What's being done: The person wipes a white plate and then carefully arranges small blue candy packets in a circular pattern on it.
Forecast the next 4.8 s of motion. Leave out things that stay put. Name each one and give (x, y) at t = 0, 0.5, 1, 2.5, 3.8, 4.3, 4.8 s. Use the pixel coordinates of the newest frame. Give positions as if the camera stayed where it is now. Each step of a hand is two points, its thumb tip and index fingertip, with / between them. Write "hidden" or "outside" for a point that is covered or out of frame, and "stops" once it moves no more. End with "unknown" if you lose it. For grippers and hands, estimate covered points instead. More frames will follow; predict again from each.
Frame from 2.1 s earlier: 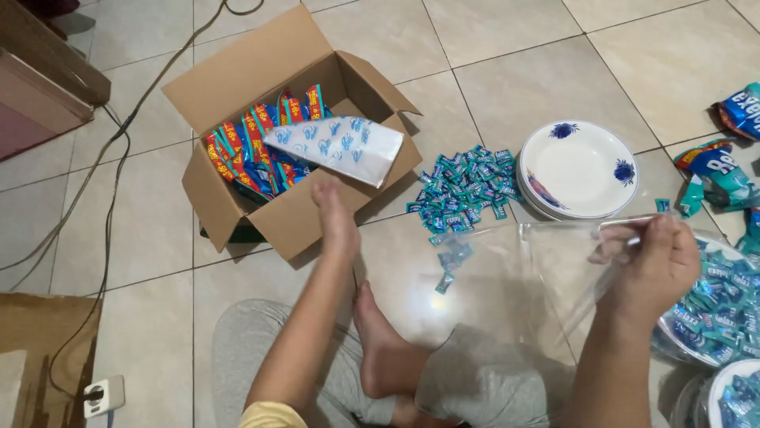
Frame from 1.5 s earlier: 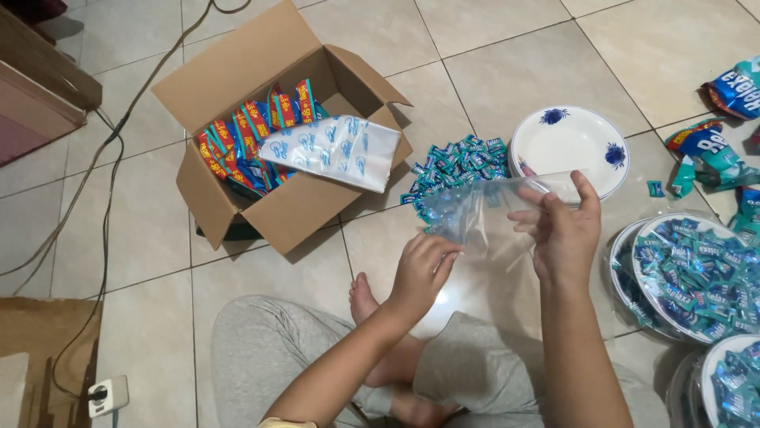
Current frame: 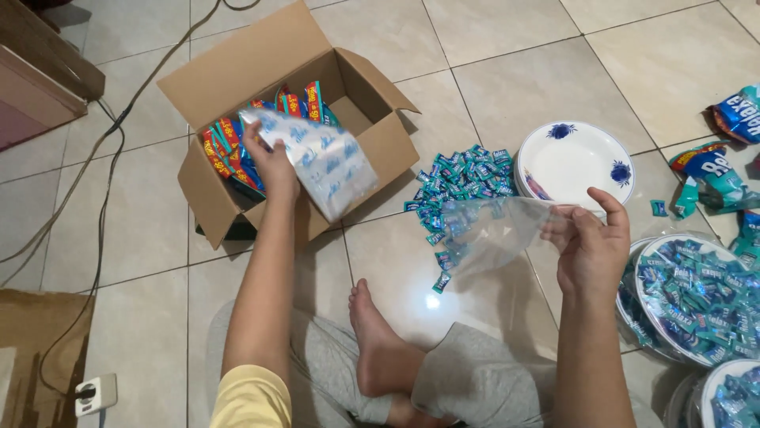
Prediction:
clear plastic bag: (496, 233) (480, 230) (479, 219) (448, 161) (433, 193) (430, 196) (438, 182)
white plate with flower pattern: (575, 170) (575, 170) (575, 170) (575, 170) (580, 170) (590, 164) (477, 311)
white pack of bags with blue print: (318, 159) (291, 130) stops
left hand: (278, 144)/(259, 123) (417, 212)/(395, 179) (471, 254)/(464, 246) (391, 245)/(397, 216) (403, 221)/(401, 216) (400, 216)/(399, 209) (411, 219)/(402, 210)
right hand: (575, 211)/(591, 191) (548, 210)/(550, 201) (475, 237)/(512, 187) (499, 229)/(487, 223) (588, 202)/(628, 209) (618, 197)/(641, 191) (528, 277)/(539, 254)

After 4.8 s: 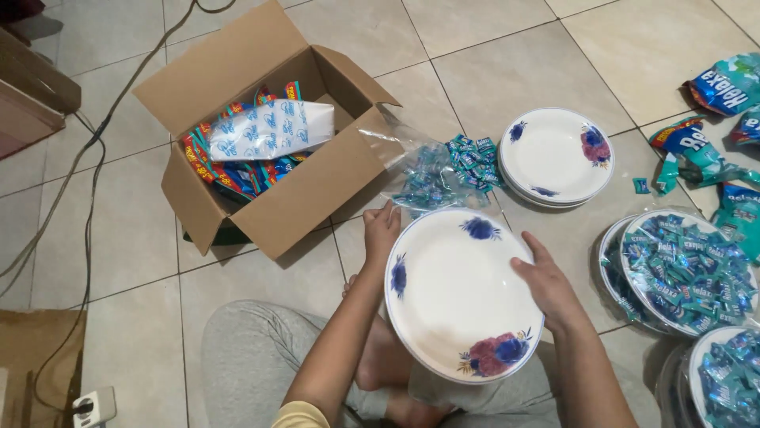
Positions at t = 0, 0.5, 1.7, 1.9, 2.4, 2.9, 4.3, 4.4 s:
clear plastic bag: (422, 172) (427, 177) (434, 175) (435, 177) (437, 188) (450, 204) (454, 234) (452, 232)
white plate with flower pattern: (463, 295) (457, 288) (462, 267) (463, 265) (466, 263) (479, 249) (458, 235) (455, 233)
left hand: (397, 210)/(388, 203) (400, 221)/(393, 204) (396, 241)/(381, 222) (394, 249)/(395, 230) (401, 243)/(405, 240) (423, 258)/(430, 261) (560, 288)/(554, 294) (562, 288)/(556, 292)
right hand: (513, 258)/(523, 236) (500, 259)/(509, 231) (512, 250)/(519, 235) (515, 250)/(522, 235) (518, 247)/(523, 230) (532, 246)/(541, 234) (488, 256)/(493, 233) (488, 257)/(493, 234)

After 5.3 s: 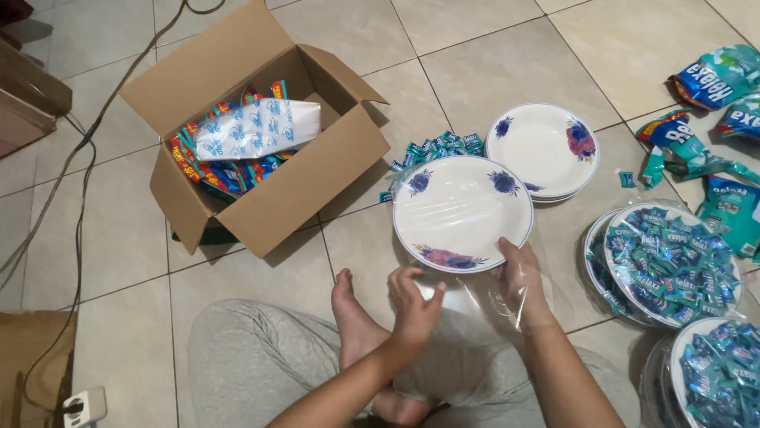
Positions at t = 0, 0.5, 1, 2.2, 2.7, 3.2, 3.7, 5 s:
clear plastic bag: (463, 244) (478, 240) (425, 243) (352, 243) (361, 241) (358, 241) (355, 238) (389, 240)
white plate with flower pattern: (462, 214) (473, 212) (416, 220) (326, 237) (330, 236) (329, 234) (330, 235) (366, 228)
pile of blue candy packets: (437, 151) (437, 151) (437, 151) (433, 149) (438, 174) (448, 200) (467, 214) (475, 228)
left hand: (441, 287)/(420, 273) (461, 315)/(464, 329) (385, 264)/(401, 261) (316, 270)/(320, 261) (323, 270)/(330, 260) (323, 266)/(328, 256) (322, 267)/(328, 258) (355, 257)/(336, 259)
right hand: (501, 240)/(496, 227) (500, 251)/(506, 226) (449, 230)/(456, 218) (378, 211)/(374, 181) (428, 171)/(430, 156) (425, 186)/(441, 159) (385, 174)/(400, 148) (472, 244)/(471, 248)

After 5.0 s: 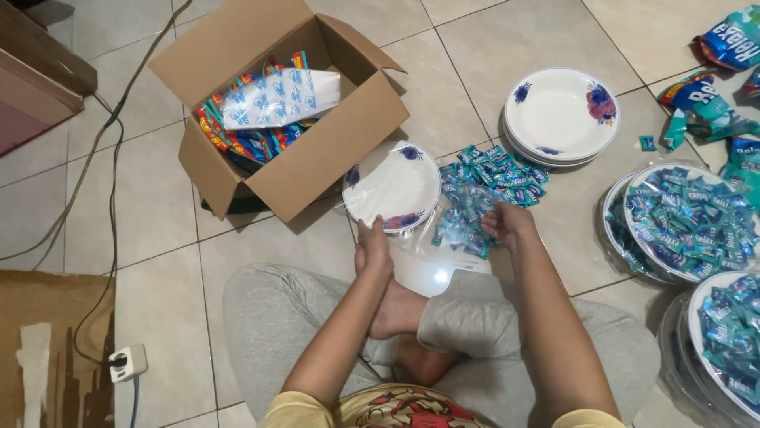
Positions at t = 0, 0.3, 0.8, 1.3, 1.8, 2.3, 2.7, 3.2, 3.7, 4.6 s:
clear plastic bag: (412, 200) (404, 190) (402, 188) (403, 191) (404, 195) (399, 193) (399, 196) (402, 191) (403, 189) (397, 181)
left hand: (380, 214)/(360, 219) (482, 227)/(454, 216) (441, 202)/(435, 204) (429, 196)/(432, 197) (413, 186)/(420, 189) (458, 181)/(463, 175) (449, 157)/(437, 165) (426, 146)/(423, 139) (423, 196)/(426, 190) (409, 178)/(393, 176)
right hand: (493, 204)/(492, 210) (469, 194)/(470, 197) (447, 198)/(448, 180) (462, 188)/(458, 171) (465, 188)/(463, 181) (455, 196)/(463, 176) (451, 203)/(453, 176) (445, 206)/(450, 194) (428, 213)/(451, 196) (444, 204)/(442, 181)

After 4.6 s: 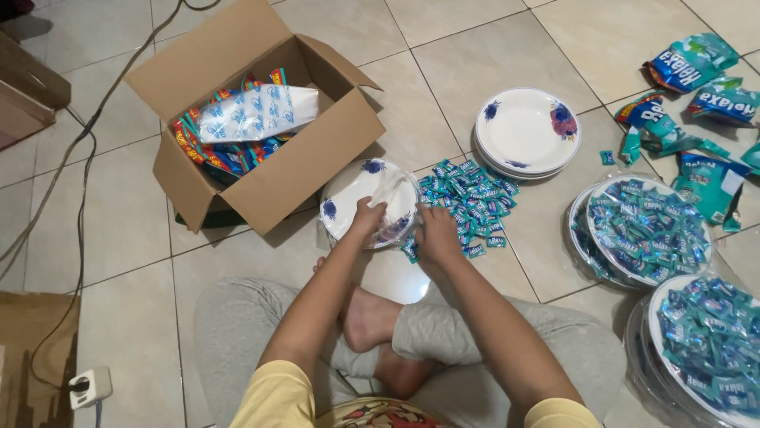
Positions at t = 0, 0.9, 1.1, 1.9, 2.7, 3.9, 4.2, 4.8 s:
clear plastic bag: (373, 206) (388, 194) (381, 194) (371, 203) stops
pile of blue candy packets: (465, 204) (466, 197) (462, 193) (454, 193) stops
left hand: (384, 203)/(369, 200) (400, 187)/(392, 181) (396, 196)/(399, 191) (384, 197)/(374, 202) (387, 197)/(385, 191) stops
right hand: (418, 230)/(416, 207) (464, 231)/(481, 204) (437, 237)/(454, 196) (476, 188)/(485, 181) (467, 203)/(481, 179) (493, 176)/(496, 155) (497, 186)/(499, 153) (511, 170)/(497, 152)

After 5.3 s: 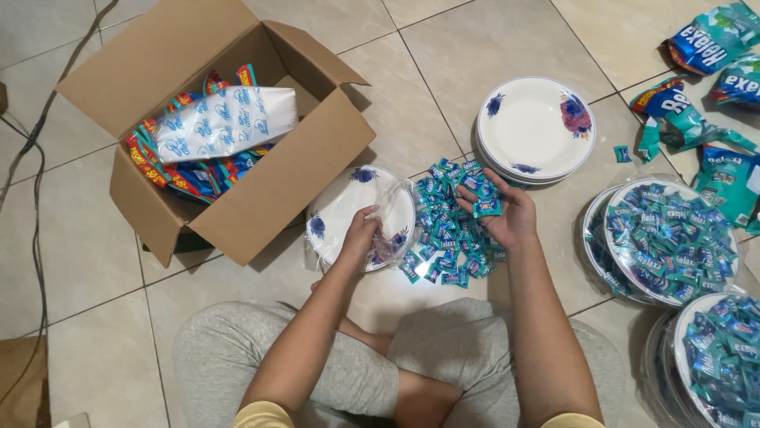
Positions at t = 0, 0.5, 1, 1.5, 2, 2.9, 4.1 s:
handful of blue candy packets: (482, 196) (462, 207) (338, 217) stops
handful of blue candy packets: hidden hidden hidden hidden hidden (487, 200) (465, 210)
right hand: (502, 188)/(483, 168) (475, 186)/(458, 181) (451, 210)/(433, 196) (445, 234)/(466, 194) (479, 213)/(475, 196) (502, 184)/(497, 184) (490, 182)/(460, 184)

